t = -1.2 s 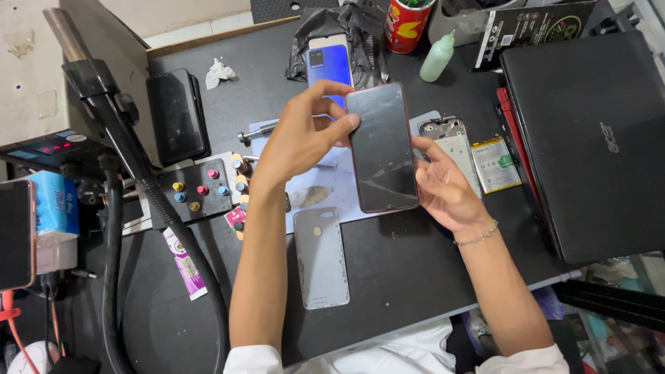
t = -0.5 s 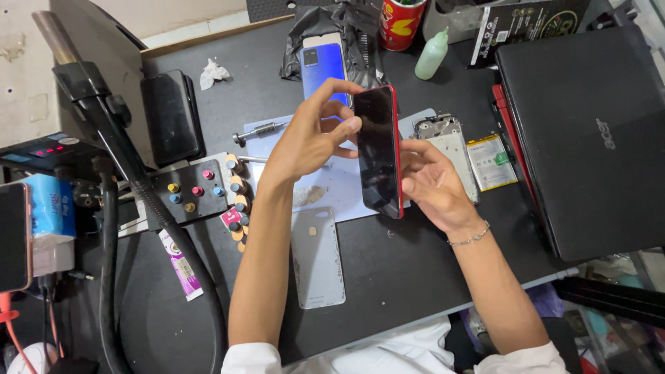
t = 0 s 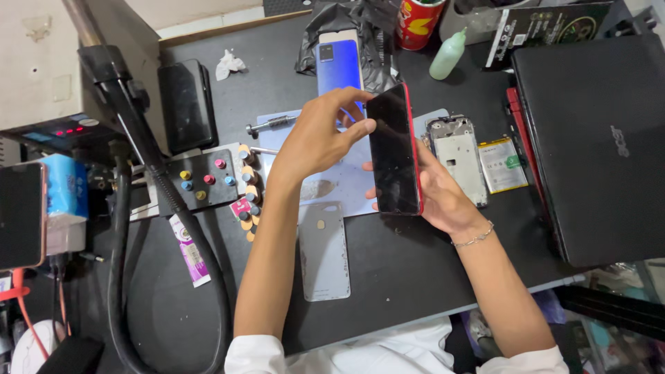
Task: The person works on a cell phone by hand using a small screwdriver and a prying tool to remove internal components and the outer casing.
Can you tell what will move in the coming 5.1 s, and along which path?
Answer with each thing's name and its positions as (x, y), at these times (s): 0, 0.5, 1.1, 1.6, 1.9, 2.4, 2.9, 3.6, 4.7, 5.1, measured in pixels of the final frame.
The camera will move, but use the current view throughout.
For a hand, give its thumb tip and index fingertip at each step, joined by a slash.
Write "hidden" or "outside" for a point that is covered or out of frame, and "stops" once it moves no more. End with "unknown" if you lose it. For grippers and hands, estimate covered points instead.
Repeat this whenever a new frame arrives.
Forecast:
red smartphone with black screen: (395, 150) (396, 153) (395, 158) (404, 156) (410, 153) (408, 151) (405, 151) (401, 147) (413, 145) (415, 145)
thin translucent prying tool: (316, 189) (316, 189) (318, 189) (354, 173) (375, 186) (378, 199) (377, 198) (380, 195) (392, 191) (393, 189)
left hand: (373, 125)/(371, 98) (304, 193)/(303, 176) (293, 192)/(297, 179) (354, 176)/(344, 185) (380, 187)/(380, 197) (391, 198)/(387, 208) (386, 197)/(382, 199) (389, 194)/(384, 193) (398, 193)/(397, 191) (398, 192)/(399, 193)
right hand: (430, 173)/(388, 132) (410, 179)/(389, 141) (407, 186)/(381, 148) (411, 179)/(390, 142) (411, 179)/(398, 140) (407, 181)/(399, 138) (402, 181)/(406, 132) (402, 178)/(405, 133) (420, 177)/(402, 130) (420, 178)/(406, 128)

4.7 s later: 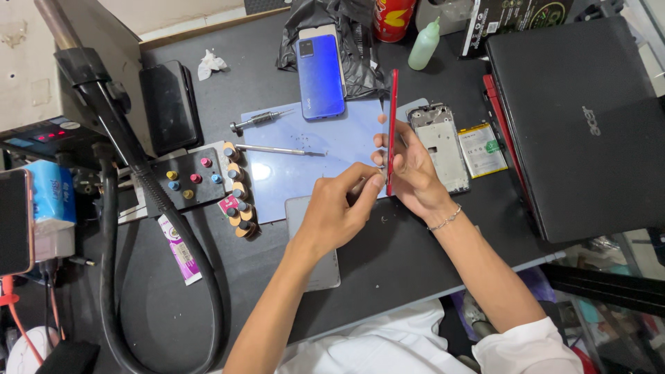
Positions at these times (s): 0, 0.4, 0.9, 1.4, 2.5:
red smartphone with black screen: (392, 132) (393, 132) (395, 130) (389, 134) (369, 150)
left hand: (379, 179)/(378, 178) (378, 178)/(380, 179) (368, 171)/(369, 175) (377, 180)/(375, 180) (364, 180)/(361, 184)
right hand: (398, 162)/(382, 119) (398, 163)/(385, 116) (400, 160)/(389, 113) (393, 168)/(385, 116) (378, 184)/(371, 130)

